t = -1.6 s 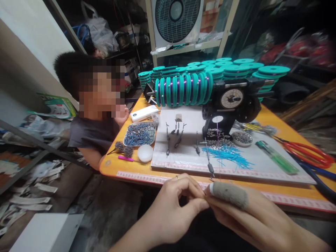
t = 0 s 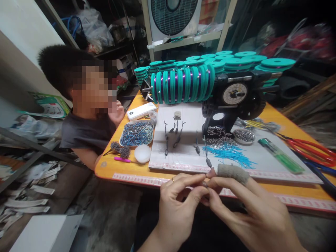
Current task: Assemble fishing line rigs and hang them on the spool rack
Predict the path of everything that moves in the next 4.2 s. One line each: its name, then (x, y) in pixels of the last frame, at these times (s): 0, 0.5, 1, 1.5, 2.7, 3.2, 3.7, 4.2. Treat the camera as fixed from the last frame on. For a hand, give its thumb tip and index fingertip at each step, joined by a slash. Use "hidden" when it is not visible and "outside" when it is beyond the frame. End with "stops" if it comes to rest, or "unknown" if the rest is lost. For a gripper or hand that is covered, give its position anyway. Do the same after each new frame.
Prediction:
pink-handled needle tool: (122, 160) (122, 160) (122, 160) (122, 160) (122, 160) (122, 160) (120, 160) (124, 166)
fishing line rig with dark sinker: (208, 162) (211, 165) (213, 166) (209, 168) (208, 172) (194, 176) (192, 175) (196, 172)
left hand: (209, 189)/(209, 177) (191, 180)/(192, 180) (202, 201)/(213, 194) (197, 204)/(200, 202) (207, 205)/(206, 213) (178, 202)/(179, 205) (134, 171)/(135, 157) (137, 182)/(139, 172)
right hand: (213, 189)/(211, 183) (215, 190)/(213, 186) (212, 204)/(209, 188) (212, 199)/(213, 192) unknown

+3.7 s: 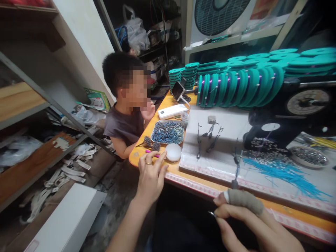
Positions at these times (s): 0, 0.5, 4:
pink-handled needle tool: (152, 153) (154, 160) (215, 249)
fishing line rig with dark sinker: (235, 184) (240, 182) (229, 177)
left hand: (164, 166)/(166, 154) (165, 177)/(168, 168) (213, 198)/(209, 207)
right hand: (218, 219)/(221, 212) (231, 215)/(236, 211) unknown

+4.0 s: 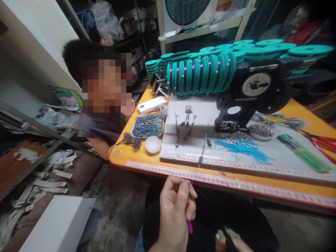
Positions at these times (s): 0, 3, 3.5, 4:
pink-handled needle tool: (190, 225) hidden hidden (206, 213)
fishing line rig with dark sinker: (201, 160) (215, 175) (208, 172) (209, 171)
left hand: (187, 181)/(186, 190) (193, 181)/(207, 201) (184, 182)/(201, 201) (186, 172)/(201, 188)

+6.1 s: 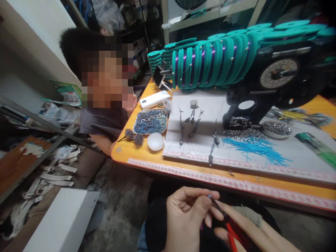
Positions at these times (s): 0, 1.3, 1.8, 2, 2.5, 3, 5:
pink-handled needle tool: (202, 225) (208, 225) (204, 227) (200, 227) (165, 181) (143, 154) (143, 152)
fishing line rig with dark sinker: (211, 160) (209, 157) (203, 149) (206, 154) (208, 143) (207, 142) (210, 143)
left hand: (208, 195)/(210, 195) (211, 193)/(211, 192) (197, 185)/(203, 181) (200, 187)/(209, 195) (202, 196)/(204, 196) (155, 161)/(163, 159) unknown

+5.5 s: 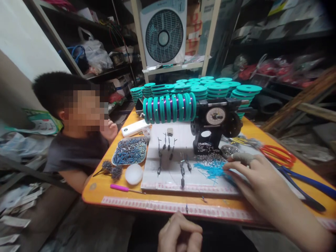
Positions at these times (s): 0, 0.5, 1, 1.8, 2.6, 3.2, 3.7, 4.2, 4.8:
fishing line rig with dark sinker: hidden (186, 180) (182, 183) (180, 177) (178, 177) (176, 176) (178, 180) (176, 178) (176, 177)
thin blue sleeve tube: hidden hidden (205, 223) (204, 229) (200, 228) (197, 228) (199, 227) (201, 230) (201, 230)
right hand: (229, 173)/(226, 169) (234, 219)/(226, 203) (211, 226)/(207, 212) (204, 231)/(202, 227) (208, 238)/(210, 230) (205, 234)/(207, 213) (198, 224)/(195, 222) (196, 225)/(197, 227) (198, 233)/(197, 233)

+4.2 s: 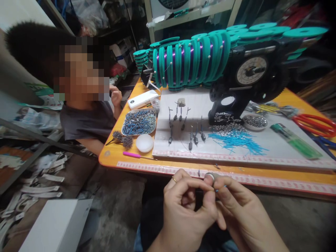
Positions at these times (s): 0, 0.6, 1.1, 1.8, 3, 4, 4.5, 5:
fishing line rig with dark sinker: (190, 146) (190, 145) (190, 141) stops
left hand: (206, 189)/(211, 194) (208, 191)/(212, 194) (208, 190)/(210, 187) (202, 191)/(206, 201) (205, 193)/(209, 204) (205, 188)/(209, 193) stops
right hand: (213, 185)/(210, 188) (212, 192)/(209, 192) (216, 193)/(215, 193) (211, 202)/(212, 197) (208, 197)/(207, 202) (250, 120)/(253, 116) (250, 118)/(256, 116) (251, 165)/(243, 158)

